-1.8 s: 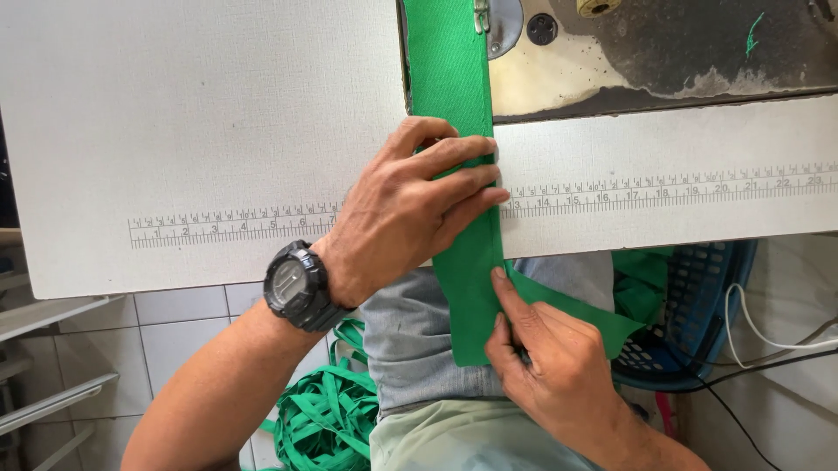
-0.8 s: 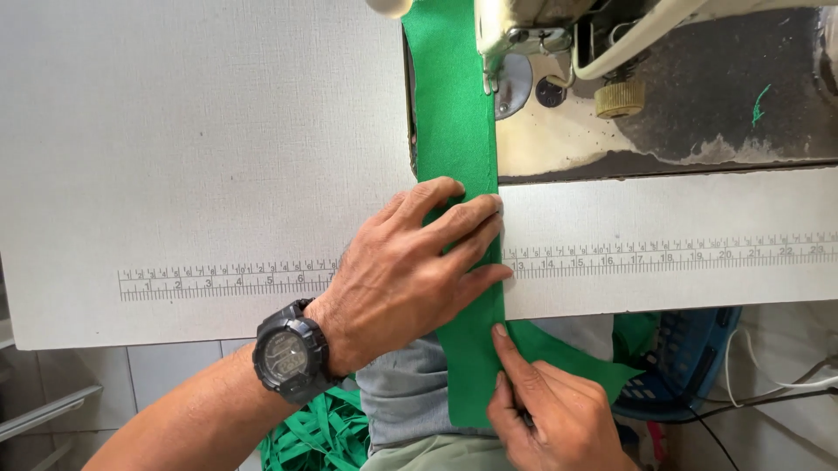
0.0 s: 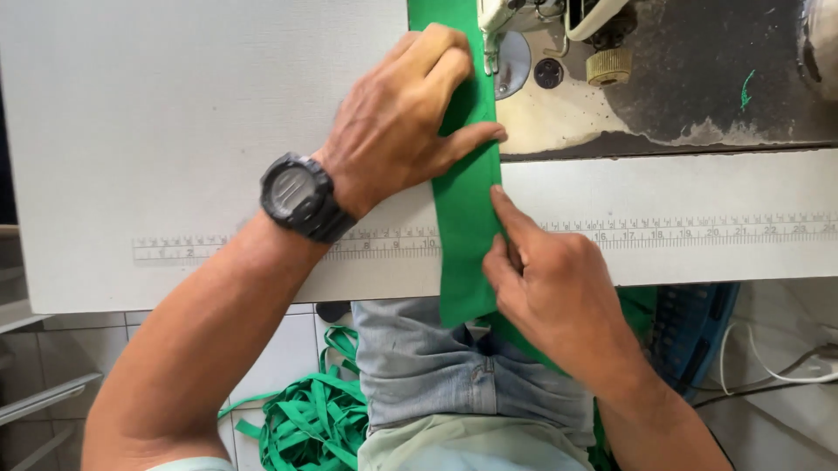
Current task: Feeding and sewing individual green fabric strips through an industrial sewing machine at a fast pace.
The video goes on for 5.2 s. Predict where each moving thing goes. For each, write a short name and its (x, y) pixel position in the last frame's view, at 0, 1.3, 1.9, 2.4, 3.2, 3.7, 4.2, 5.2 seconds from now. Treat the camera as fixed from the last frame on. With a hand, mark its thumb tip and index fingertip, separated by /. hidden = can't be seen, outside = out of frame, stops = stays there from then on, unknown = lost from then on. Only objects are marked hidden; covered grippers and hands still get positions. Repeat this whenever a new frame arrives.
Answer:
green fabric strip: (467, 196) (473, 275) (468, 284) (463, 248) (462, 198) (464, 181) (496, 134) (496, 83)
left hand: (505, 139)/(461, 80) (501, 233)/(501, 202) (510, 257)/(495, 201) (512, 257)/(495, 191) (514, 152)/(458, 93) (505, 103)/(452, 34) outside outside
right hand: (498, 244)/(490, 189) (503, 356)/(509, 309) (494, 362)/(503, 312) (497, 362)/(499, 317) (493, 274)/(495, 211) (520, 213)/(521, 147) outside outside

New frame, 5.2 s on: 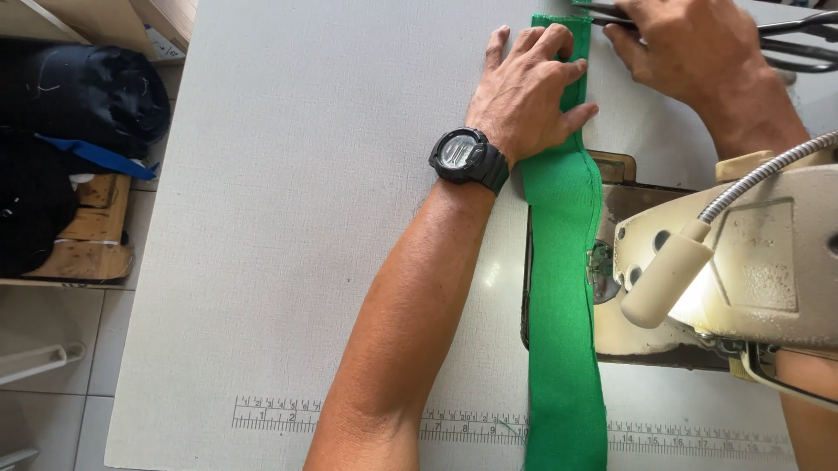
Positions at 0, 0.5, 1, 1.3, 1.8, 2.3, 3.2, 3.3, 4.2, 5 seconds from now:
green fabric strip: (563, 255) (575, 315) (594, 406) outside outside outside outside outside (586, 402) outside

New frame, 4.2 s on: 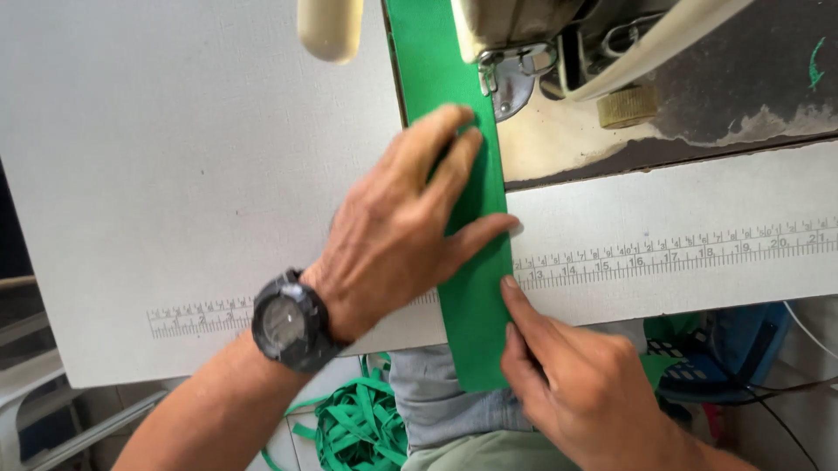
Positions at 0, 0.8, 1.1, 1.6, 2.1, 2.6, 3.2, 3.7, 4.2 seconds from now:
green fabric strip: (474, 222) (499, 313) (500, 325) (503, 330) (502, 325) (489, 267) (471, 225) (488, 273) (497, 326)
left hand: (514, 229)/(474, 135) (501, 275)/(509, 230) (501, 280)/(516, 249) (519, 286)/(513, 253) (533, 291)/(509, 246) (527, 269)/(504, 220) (514, 167)/(442, 124) (496, 219)/(477, 213) (467, 283)/(533, 255)
right hand: (511, 331)/(506, 281) (525, 413)/(538, 349) (533, 403)/(540, 362) (530, 397)/(527, 356) (536, 396)/(528, 355) (539, 388)/(526, 337) (516, 301)/(501, 238) (513, 375)/(525, 286) (525, 416)/(530, 375)

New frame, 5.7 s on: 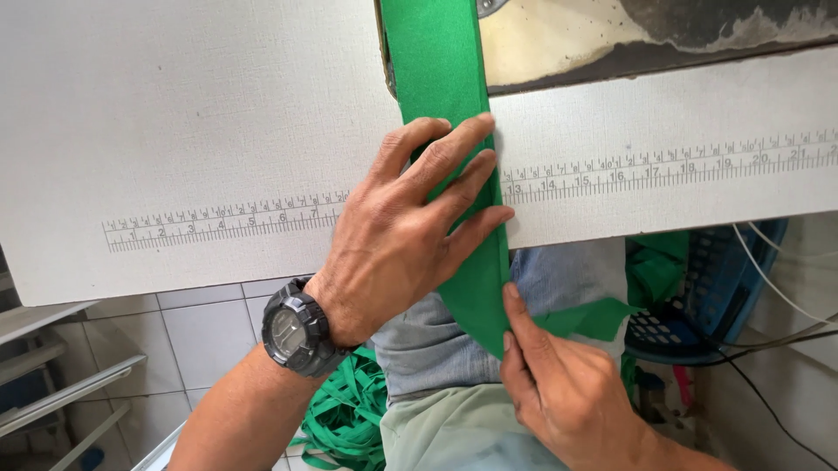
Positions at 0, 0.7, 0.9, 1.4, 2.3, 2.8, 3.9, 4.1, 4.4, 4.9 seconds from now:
green fabric strip: (477, 249) (466, 207) (466, 202) (454, 158) (445, 106) (460, 161) (458, 153) (457, 153) (457, 156) (461, 186)
left hand: (509, 210)/(486, 162) (500, 210)/(482, 154) (510, 216)/(482, 154) (508, 203)/(484, 138) (502, 29)/outside (483, 178)/(462, 174) (474, 193)/(498, 167) (471, 192)/(497, 168) (469, 193)/(497, 167) (485, 193)/(496, 169)
right hand: (506, 341)/(510, 294) (501, 345)/(501, 295) (502, 343)/(502, 293) (513, 340)/(503, 292) (489, 200)/(478, 124) (493, 335)/(509, 253) (493, 307)/(550, 256) (487, 284)/(527, 264) (481, 283)/(515, 261) (508, 301)/(513, 276)

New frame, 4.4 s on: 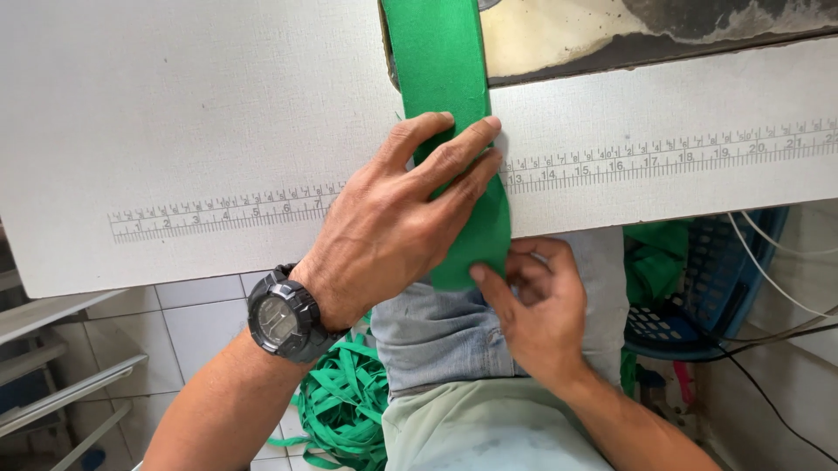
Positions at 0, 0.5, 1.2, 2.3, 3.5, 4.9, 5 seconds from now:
green fabric strip: (454, 144) (458, 173) (462, 165) (455, 152) (453, 158) (449, 99) (448, 93)
left hand: (466, 178)/(493, 152) (482, 178)/(492, 154) (477, 179)/(492, 161) (504, 194)/(485, 127) (509, 206)/(483, 132) (496, 140)/(472, 48) (493, 125)/(456, 16)
right hand: (479, 272)/(513, 250) (506, 288)/(510, 262) (529, 284)/(522, 255) (504, 301)/(505, 257) (501, 301)/(501, 256) (491, 241)/(487, 178) (491, 225)/(485, 159)

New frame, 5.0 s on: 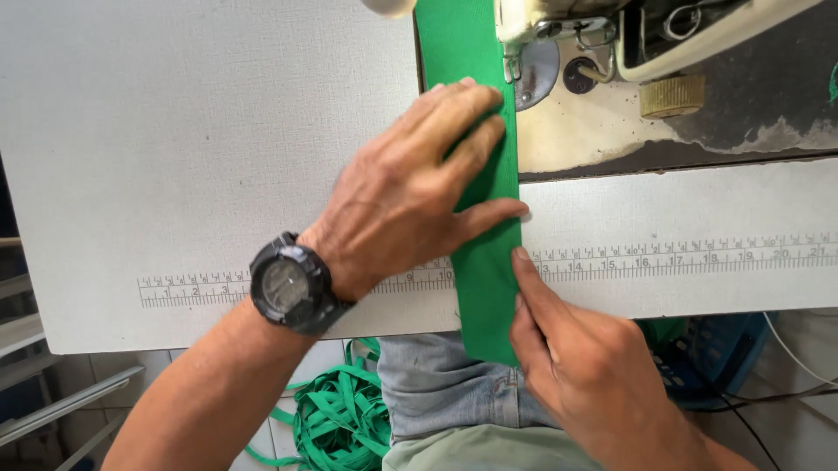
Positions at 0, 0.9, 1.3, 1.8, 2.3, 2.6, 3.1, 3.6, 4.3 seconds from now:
green fabric strip: (483, 186) (489, 242) (489, 249) (489, 242) (487, 221) (487, 211) (479, 181) (485, 172) (489, 196)
left hand: (526, 219)/(498, 121) (494, 262)/(529, 235) (496, 263)/(526, 238) (538, 284)/(527, 242) (540, 285)/(520, 234) (542, 287)/(523, 231) (530, 240)/(515, 174) (527, 180)/(492, 174) (510, 248)/(530, 215)
right hand: (518, 312)/(517, 252) (519, 368)/(533, 316) (521, 364)/(549, 311) (526, 362)/(531, 310) (521, 370)/(523, 312) (527, 370)/(525, 316) (519, 336)/(516, 270) (518, 267)/(513, 191) (527, 311)/(529, 253)

